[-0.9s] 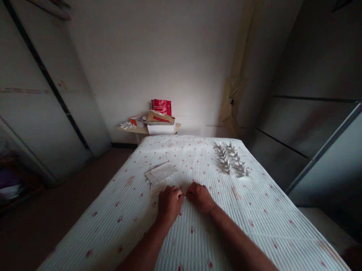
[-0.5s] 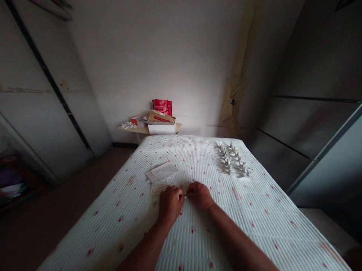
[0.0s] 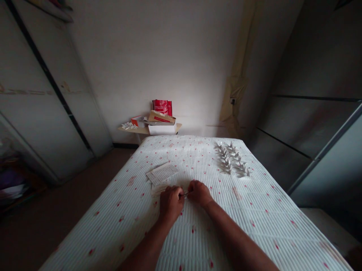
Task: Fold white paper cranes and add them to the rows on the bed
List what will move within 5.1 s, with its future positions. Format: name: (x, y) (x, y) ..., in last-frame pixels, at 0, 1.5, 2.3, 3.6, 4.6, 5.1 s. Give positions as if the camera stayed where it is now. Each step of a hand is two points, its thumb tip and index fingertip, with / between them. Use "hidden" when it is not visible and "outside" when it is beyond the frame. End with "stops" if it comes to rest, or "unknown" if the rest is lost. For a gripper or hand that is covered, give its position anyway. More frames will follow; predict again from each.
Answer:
right hand: (191, 194)/(189, 192) (191, 194)/(186, 195) (189, 195)/(185, 196) (189, 192)/(187, 195) (190, 191)/(188, 191) (196, 187)/(193, 188)

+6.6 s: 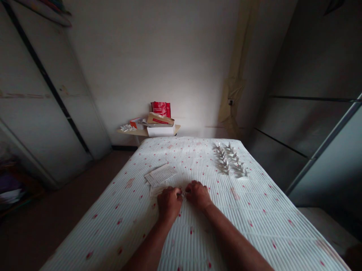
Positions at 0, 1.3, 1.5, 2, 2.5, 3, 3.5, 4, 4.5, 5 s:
left hand: (178, 196)/(180, 194) (185, 197)/(181, 204) (181, 192)/(181, 200) (182, 193)/(184, 197) (185, 201)/(184, 207) (185, 202)/(184, 208) (185, 203)/(186, 206) (183, 200)/(184, 203) (181, 200)/(183, 200) (181, 200)/(182, 199)
right hand: (189, 193)/(187, 193) (190, 200)/(189, 198) (190, 199)/(190, 197) (190, 193)/(188, 195) (192, 199)/(192, 203) (191, 201)/(191, 204) (190, 199)/(191, 203) (192, 197)/(189, 200) (193, 197)/(190, 197) (190, 199)/(190, 198)

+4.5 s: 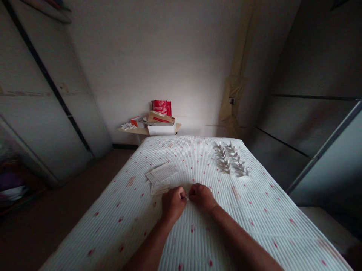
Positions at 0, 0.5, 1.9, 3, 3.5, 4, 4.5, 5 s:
left hand: (182, 198)/(184, 198) (181, 198)/(183, 197) (188, 203)/(189, 199) (179, 204)/(189, 198) (180, 204)/(185, 198) (181, 203)/(183, 205) (181, 202)/(183, 207) (179, 200)/(182, 204)
right hand: (194, 195)/(191, 196) (191, 198)/(191, 196) (195, 194)/(187, 194) (194, 198)/(188, 199) (189, 201)/(187, 201) (189, 201)/(186, 199) (187, 201)/(188, 204) (188, 198)/(187, 203)

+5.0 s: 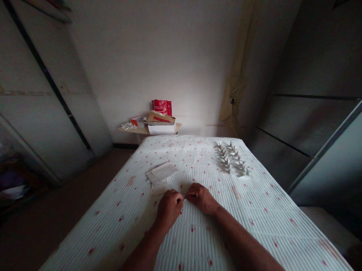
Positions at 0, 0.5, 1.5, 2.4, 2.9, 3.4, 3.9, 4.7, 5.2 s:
right hand: (188, 197)/(187, 203) (188, 197)/(187, 202) (190, 196)/(187, 198) (192, 196)/(188, 194) (190, 196)/(186, 193) (189, 193)/(186, 196) (189, 195)/(185, 197) (188, 198)/(187, 202) (187, 199)/(188, 201)

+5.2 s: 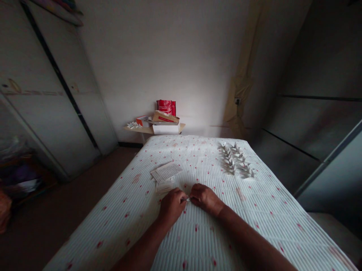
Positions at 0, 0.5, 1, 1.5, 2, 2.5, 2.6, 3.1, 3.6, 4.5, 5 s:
partly folded white paper crane: (188, 199) (188, 198) (188, 196) (188, 196) (188, 193) (187, 191) (187, 191) (187, 191) (187, 193) stops
left hand: (183, 202)/(186, 201) (183, 199)/(186, 200) (183, 199)/(186, 199) (183, 197)/(185, 198) (182, 194)/(185, 196) (184, 195)/(187, 194) (184, 195)/(186, 194) (185, 196)/(187, 194) (186, 196)/(187, 191) stops
right hand: (191, 199)/(191, 201) (192, 199)/(190, 199) (191, 197)/(191, 200) (191, 193)/(191, 196) (193, 193)/(190, 195) (193, 191)/(193, 192) (193, 191)/(194, 192) (194, 193)/(192, 193) (193, 196)/(191, 195) (193, 192)/(191, 194) (192, 192)/(190, 195)

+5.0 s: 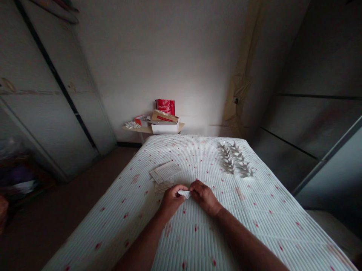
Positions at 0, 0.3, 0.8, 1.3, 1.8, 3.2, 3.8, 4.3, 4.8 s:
left hand: (184, 198)/(188, 191) (184, 198)/(188, 191) (186, 197)/(188, 187) (186, 197)/(186, 182) (186, 194)/(186, 183) (183, 190)/(181, 179) (183, 192)/(182, 179) (184, 197)/(186, 182) (185, 196)/(187, 188)

